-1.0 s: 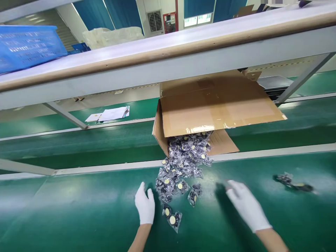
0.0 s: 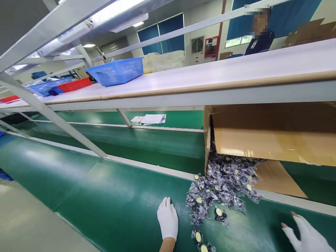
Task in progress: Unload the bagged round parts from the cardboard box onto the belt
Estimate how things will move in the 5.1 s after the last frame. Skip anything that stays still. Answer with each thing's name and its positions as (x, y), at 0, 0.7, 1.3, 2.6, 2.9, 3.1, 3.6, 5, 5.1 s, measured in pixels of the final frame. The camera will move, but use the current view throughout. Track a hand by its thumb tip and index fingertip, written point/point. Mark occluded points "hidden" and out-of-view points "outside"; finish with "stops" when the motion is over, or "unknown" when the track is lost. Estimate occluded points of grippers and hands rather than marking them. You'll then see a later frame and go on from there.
bagged black round part: hidden (238, 186) (296, 235) hidden hidden outside stops
bagged black round part: hidden hidden hidden (299, 241) (299, 241) (296, 243) outside outside outside
left hand: (169, 205)/(169, 198) (207, 188)/(200, 176) (254, 225)/(251, 211) outside/(255, 248) outside/(253, 248) stops
right hand: (283, 223)/(285, 210) (233, 183)/(236, 179) (296, 236)/(294, 225) outside/(323, 249) outside (306, 250)/(298, 235) outside (335, 239)/(329, 232) outside

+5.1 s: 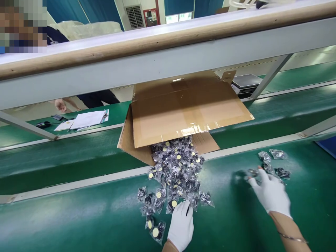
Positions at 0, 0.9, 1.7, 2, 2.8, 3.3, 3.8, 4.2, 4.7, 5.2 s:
bagged black round part: (252, 175) (260, 179) hidden hidden hidden hidden hidden hidden hidden hidden
bagged black round part: hidden hidden hidden (191, 173) (214, 188) (249, 173) hidden hidden hidden hidden
bagged black round part: hidden hidden hidden hidden hidden (191, 173) (233, 168) (236, 161) stops
bagged black part with yellow disc: hidden hidden hidden hidden hidden hidden (199, 161) (198, 158) (198, 158) (229, 161)
left hand: (189, 216)/(192, 207) (192, 219)/(193, 209) (125, 204)/(123, 200) stops
right hand: (244, 176)/(247, 169) (215, 193)/(216, 185) (231, 190)/(231, 180) (189, 173)/(191, 169) (212, 190)/(218, 191) (194, 176)/(193, 166) (228, 167)/(235, 163) (196, 162)/(199, 151) (196, 161)/(196, 154) (200, 164)/(201, 159)

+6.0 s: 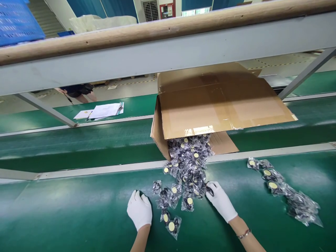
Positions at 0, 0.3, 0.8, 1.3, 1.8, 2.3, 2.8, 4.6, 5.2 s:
bagged black part with yellow disc: (209, 190) (242, 199) (292, 208) (292, 208) (292, 208) hidden hidden hidden hidden
bagged black round part: hidden hidden (199, 181) (220, 197) (220, 201) hidden hidden hidden hidden
bagged black part with yellow disc: hidden hidden hidden (212, 179) (212, 179) (206, 176) (250, 199) hidden hidden
bagged black part with yellow disc: hidden hidden hidden hidden hidden hidden (220, 158) (244, 164) hidden
bagged black round part: hidden hidden hidden hidden hidden hidden hidden (226, 161) (253, 166)
right hand: (207, 191)/(206, 188) (244, 197)/(244, 199) (197, 183)/(199, 178) (215, 185)/(218, 193) (223, 200)/(223, 195) (205, 191)/(204, 180) (244, 198)/(247, 192) (245, 160)/(240, 159) (247, 165)/(248, 160)

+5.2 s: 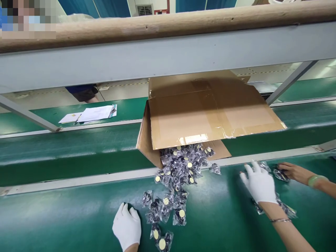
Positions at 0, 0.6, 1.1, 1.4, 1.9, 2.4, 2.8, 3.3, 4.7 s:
bagged black part with yellow disc: (164, 242) (164, 242) (164, 242) (164, 242) (164, 242) (164, 242) (166, 248) (231, 223) (297, 208)
bagged black part with yellow disc: (180, 216) (180, 216) (180, 216) (180, 216) (180, 216) (180, 216) (177, 230) hidden hidden
bagged black round part: (246, 173) (255, 172) hidden hidden hidden hidden hidden hidden hidden
bagged black round part: (215, 169) (218, 155) (261, 167) hidden hidden hidden hidden hidden hidden
bagged black round part: hidden hidden hidden (182, 201) (182, 201) (240, 195) (262, 192) stops
right hand: (240, 171)/(241, 166) (218, 155)/(215, 151) (259, 178)/(254, 171) (230, 186)/(224, 181) (193, 198)/(195, 195) (240, 197)/(242, 192) (169, 241)/(170, 224) (223, 230)/(225, 225) (220, 173)/(221, 166)

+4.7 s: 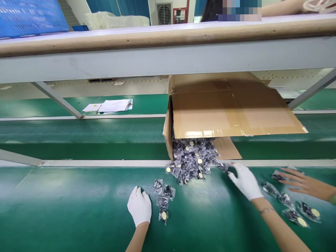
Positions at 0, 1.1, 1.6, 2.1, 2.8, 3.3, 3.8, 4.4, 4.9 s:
bagged black round part: (225, 167) (287, 184) (287, 184) hidden hidden hidden hidden hidden hidden
bagged black round part: hidden hidden hidden (222, 150) (271, 189) hidden hidden hidden hidden
bagged black round part: hidden hidden hidden hidden hidden (220, 146) (267, 163) (292, 170) hidden
bagged black round part: hidden hidden hidden hidden hidden hidden hidden (226, 145) (238, 157)
right hand: (230, 172)/(231, 166) (240, 159)/(239, 156) unknown

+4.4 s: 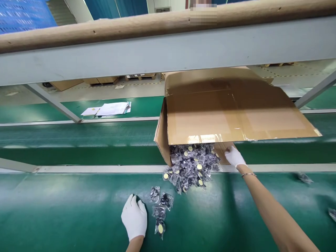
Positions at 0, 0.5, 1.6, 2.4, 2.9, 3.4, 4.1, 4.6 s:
bagged black round part: (228, 149) (241, 162) hidden hidden hidden hidden hidden hidden
bagged black part with yellow disc: hidden hidden (243, 186) (299, 188) hidden hidden hidden hidden
bagged black round part: hidden hidden (220, 186) (216, 212) (212, 204) outside hidden hidden
bagged black round part: hidden hidden hidden (223, 188) (231, 192) (334, 193) hidden hidden
bagged black part with yellow disc: hidden hidden (220, 161) (220, 161) (220, 161) (220, 161) (215, 157) outside
left hand: (138, 200)/(136, 196) (138, 200)/(135, 195) (137, 199)/(135, 195) (223, 203)/(217, 205) (209, 193)/(217, 198) (200, 212)/(202, 201) (193, 211)/(199, 201) (192, 207)/(197, 199)
right hand: (224, 151)/(222, 150) (244, 161)/(240, 160) (243, 174)/(238, 187) (320, 197)/(321, 195) (223, 194)/(217, 186) (278, 188)/(277, 183) (217, 157)/(217, 159) outside

